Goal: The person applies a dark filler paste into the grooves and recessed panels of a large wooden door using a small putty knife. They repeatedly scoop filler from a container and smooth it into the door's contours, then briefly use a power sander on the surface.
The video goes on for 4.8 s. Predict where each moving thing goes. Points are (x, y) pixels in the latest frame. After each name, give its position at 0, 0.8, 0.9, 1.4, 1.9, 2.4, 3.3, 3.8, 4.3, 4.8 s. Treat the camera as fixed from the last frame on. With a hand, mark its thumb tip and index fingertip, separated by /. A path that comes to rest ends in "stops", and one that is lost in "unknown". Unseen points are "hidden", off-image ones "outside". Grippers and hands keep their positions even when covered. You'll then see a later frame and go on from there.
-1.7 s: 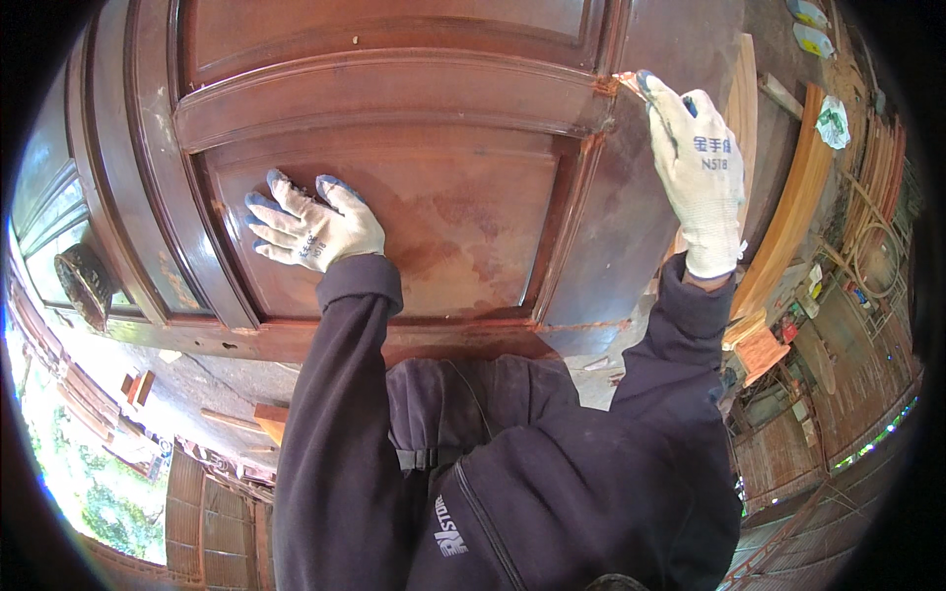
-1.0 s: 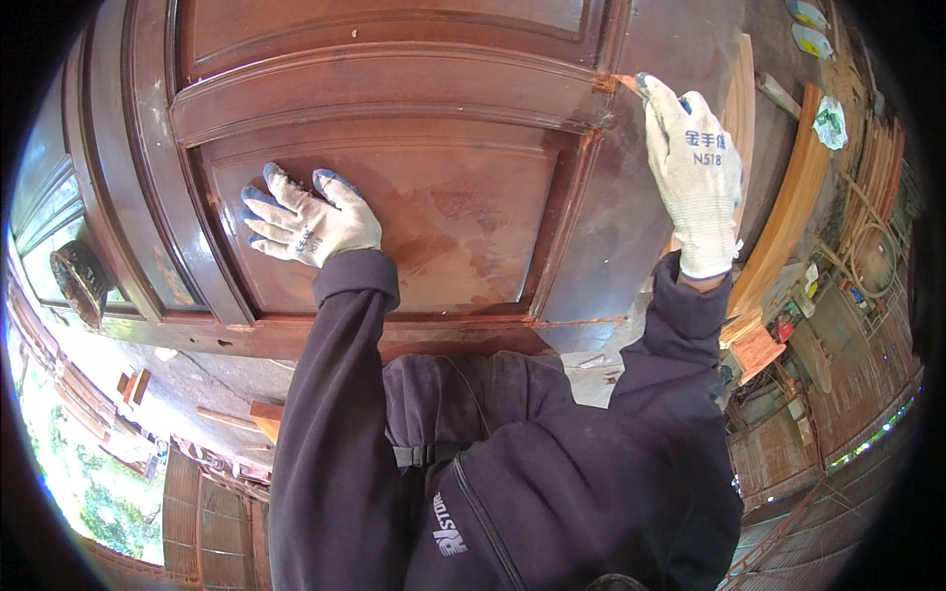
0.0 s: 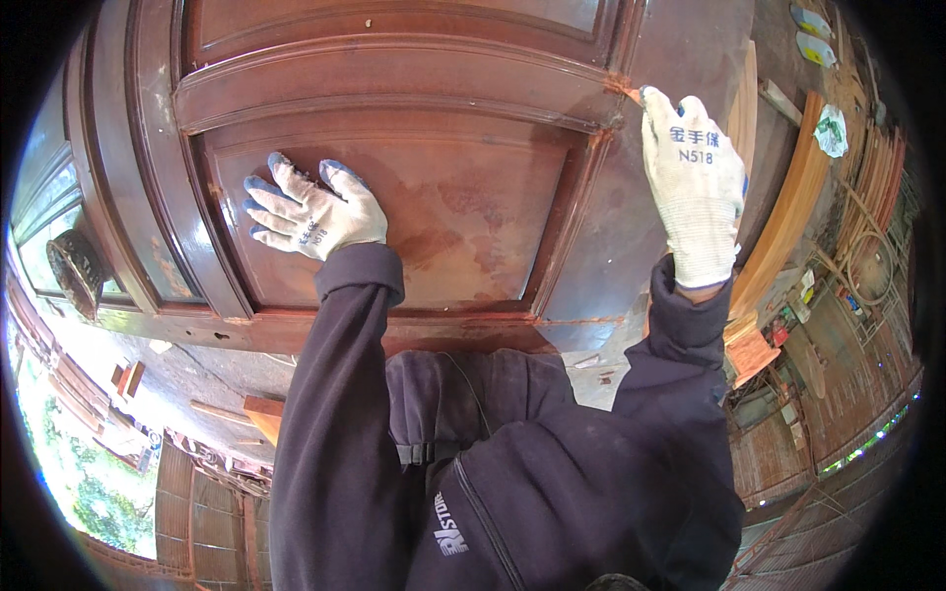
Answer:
small narrow putty knife: (636, 96) (640, 104) (639, 104) (648, 102) (641, 93) (643, 91) (651, 78) (638, 84) (638, 99) (632, 94)
right hand: (658, 120)/(657, 94) (645, 133)/(652, 99) (643, 133)/(650, 100) (652, 125)/(659, 99) (654, 118)/(653, 92) (674, 109)/(664, 87) (681, 100)/(670, 81) (662, 109)/(654, 82) (659, 122)/(656, 96) (653, 114)/(650, 99)

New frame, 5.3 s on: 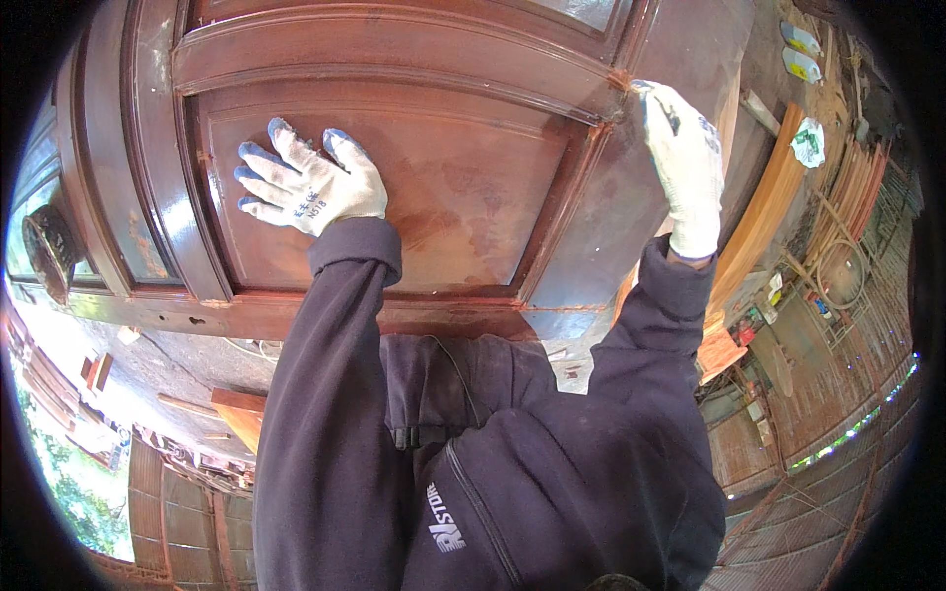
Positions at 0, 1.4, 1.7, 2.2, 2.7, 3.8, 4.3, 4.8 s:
small narrow putty knife: (630, 87) (630, 85) (667, 116) (551, 278) (542, 253) (339, 318) (315, 285) (162, 304)
left hand: (331, 133)/(274, 118) (330, 130)/(275, 117) (331, 125)/(273, 117) (354, 272)/(358, 249) (249, 315)/(255, 295) (227, 330)/(194, 301) (225, 354)/(201, 326) (164, 338)/(157, 325)
right hand: (651, 101)/(646, 90) (654, 105)/(649, 88) (678, 143)/(659, 133) (570, 278)/(545, 265) (565, 260)/(553, 239) (346, 339)/(349, 323) (323, 301)/(325, 290) (172, 316)/(175, 311)

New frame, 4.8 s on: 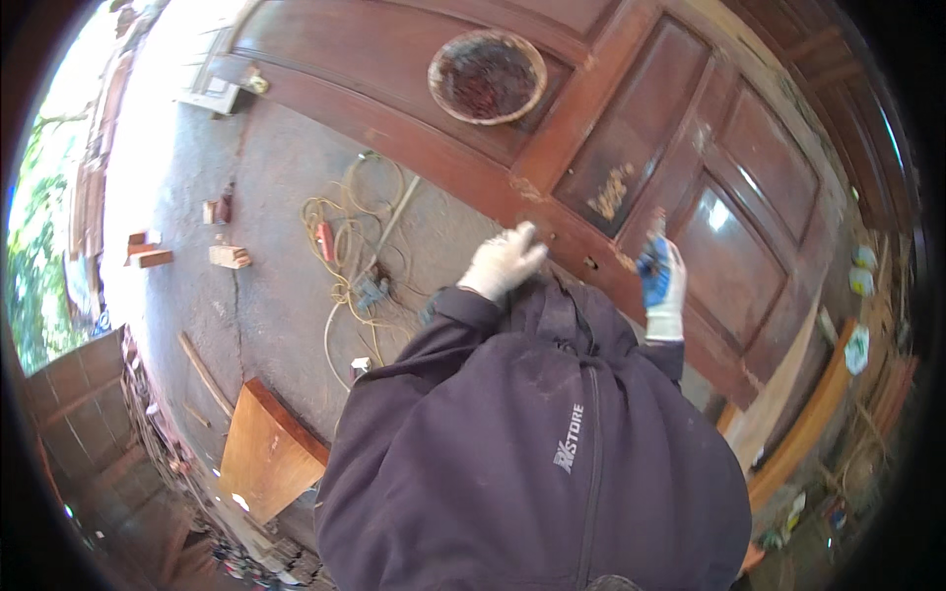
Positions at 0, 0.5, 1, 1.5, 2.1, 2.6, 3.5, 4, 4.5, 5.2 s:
small narrow putty knife: (656, 229) (635, 256) (636, 279) (624, 336) (667, 372) (693, 392) (735, 385) (736, 394) stops
left hand: (529, 255)/(525, 242) (498, 252)/(481, 211) (503, 240)/(484, 194) (557, 262)/(571, 228) (563, 287)/(573, 242) (624, 354)/(629, 306) (644, 345)/(665, 302) (642, 346)/(667, 314) (596, 327)/(612, 294) (603, 335)/(609, 292)
right hand: (656, 239)/(649, 240) (635, 266)/(632, 268) (636, 293)/(629, 292) (623, 348)/(616, 350) (663, 382)/(656, 380) (691, 401)/(686, 397) (730, 394)/(727, 383) (732, 400)/(731, 390) stops

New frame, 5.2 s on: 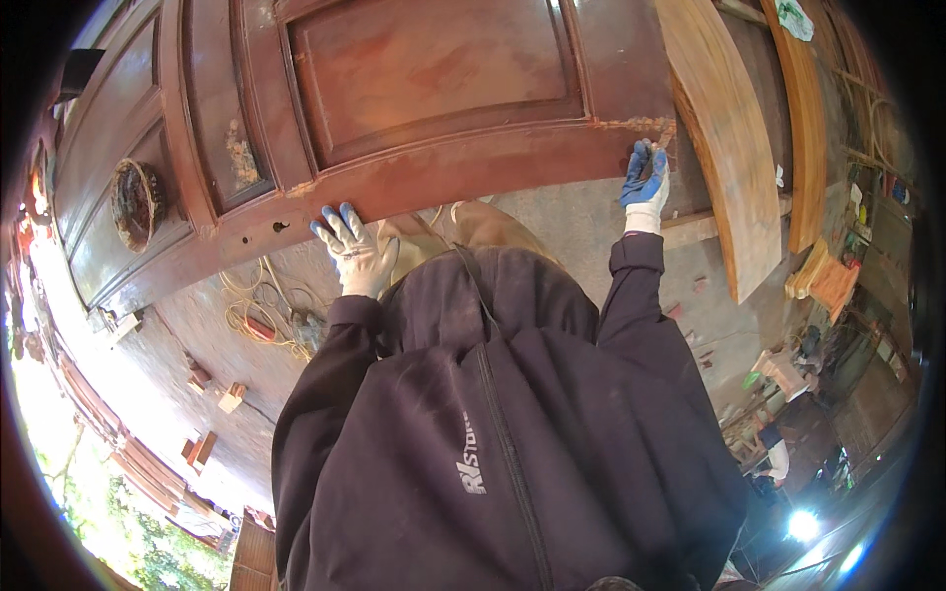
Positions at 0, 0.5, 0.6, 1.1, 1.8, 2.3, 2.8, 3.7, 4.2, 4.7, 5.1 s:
small narrow putty knife: (662, 142) (630, 138) (597, 113) (341, 158) (301, 130) (233, 202) (187, 243) (184, 260) (166, 287) (176, 276) (176, 276)
left hand: (393, 239)/(344, 207) (402, 231)/(360, 200) (403, 232)/(362, 199) (351, 249)/(337, 217) (311, 262)/(289, 233) (273, 268)/(238, 252) (210, 305)/(188, 297) (159, 296)/(143, 283) (141, 304)/(140, 306) (130, 300)/(131, 305) (132, 298)/(133, 303)
right hand: (661, 151)/(655, 144) (630, 134)/(625, 132) (589, 120)/(585, 121) (350, 163)/(353, 164) (306, 137)/(311, 135) (240, 206)/(242, 206) (191, 248)/(195, 245) (186, 269)/(187, 258) (172, 298)/(165, 287) (182, 288)/(176, 277) (182, 290)/(178, 278)

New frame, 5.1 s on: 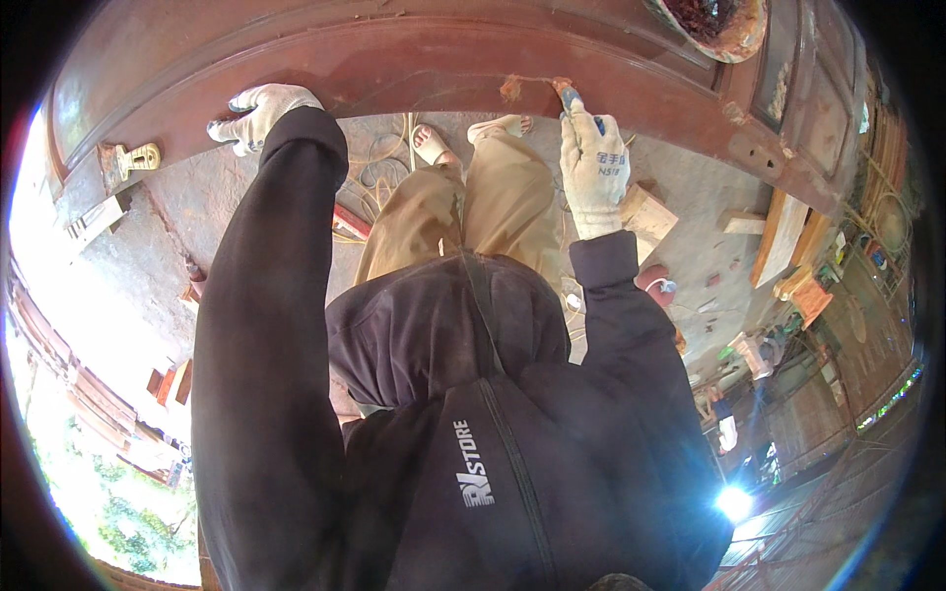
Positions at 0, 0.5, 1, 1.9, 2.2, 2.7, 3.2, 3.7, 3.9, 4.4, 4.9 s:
small narrow putty knife: (563, 90) (570, 89) (571, 100) (552, 96) (546, 91) (553, 93) (585, 95) (525, 104) (544, 101) (538, 105) (506, 116)
left hand: (245, 102)/(227, 120) (245, 102)/(227, 121) (248, 96)/(229, 116) (249, 107)/(230, 128) (250, 102)/(231, 123) (247, 105)/(229, 124) (246, 101)/(223, 125) (276, 78)/(227, 96) (406, 97)/(356, 67) (467, 136)/(424, 86) (327, 147)/(273, 147)
right hand: (565, 121)/(569, 97) (571, 117)/(576, 96) (574, 128)/(581, 107) (556, 125)/(561, 102) (549, 120)/(552, 94) (562, 121)/(568, 97) (583, 125)/(587, 99) (543, 133)/(539, 103) (558, 135)/(555, 107) (553, 139)/(549, 109) (523, 142)/(514, 113)

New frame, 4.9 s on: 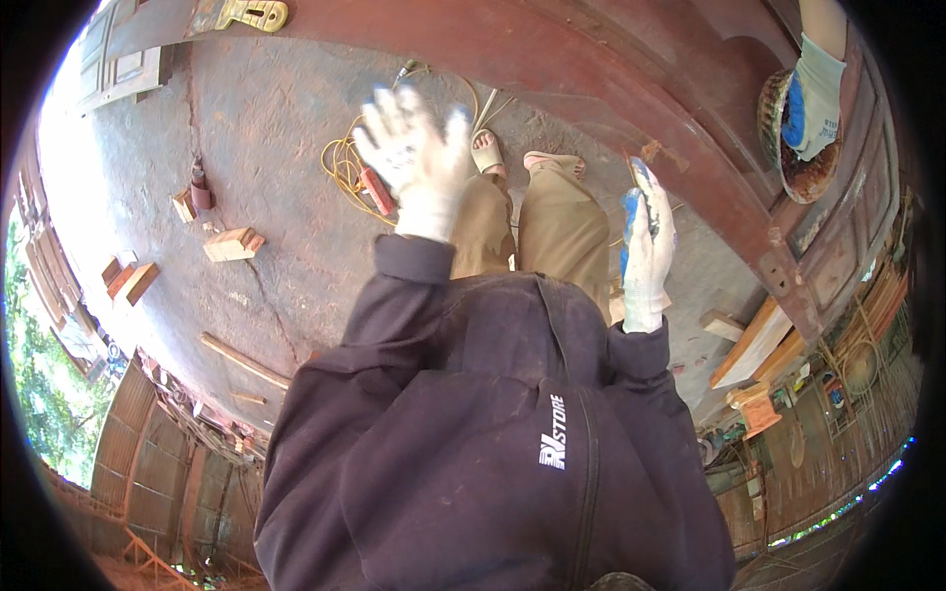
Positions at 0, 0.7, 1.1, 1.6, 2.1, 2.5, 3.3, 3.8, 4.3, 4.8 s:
small narrow putty knife: (634, 168) (796, 243) (798, 187) (551, 121) (523, 104) (524, 102) (534, 95) (526, 99) (532, 97) (523, 100)
left hand: (460, 113)/(404, 83) (325, 13)/(355, 37) (328, 17)/(359, 40) (334, 13)/(359, 39) (342, 10)/(363, 36) stops
right hand: (641, 196)/(640, 170) (798, 250)/(797, 239) (805, 203)/(796, 193) (579, 148)/(571, 111) (522, 136)/(526, 105) (525, 139)/(528, 116) (554, 137)/(552, 110) (553, 142)/(545, 111) (553, 131)/(545, 104) (546, 134)/(539, 105)

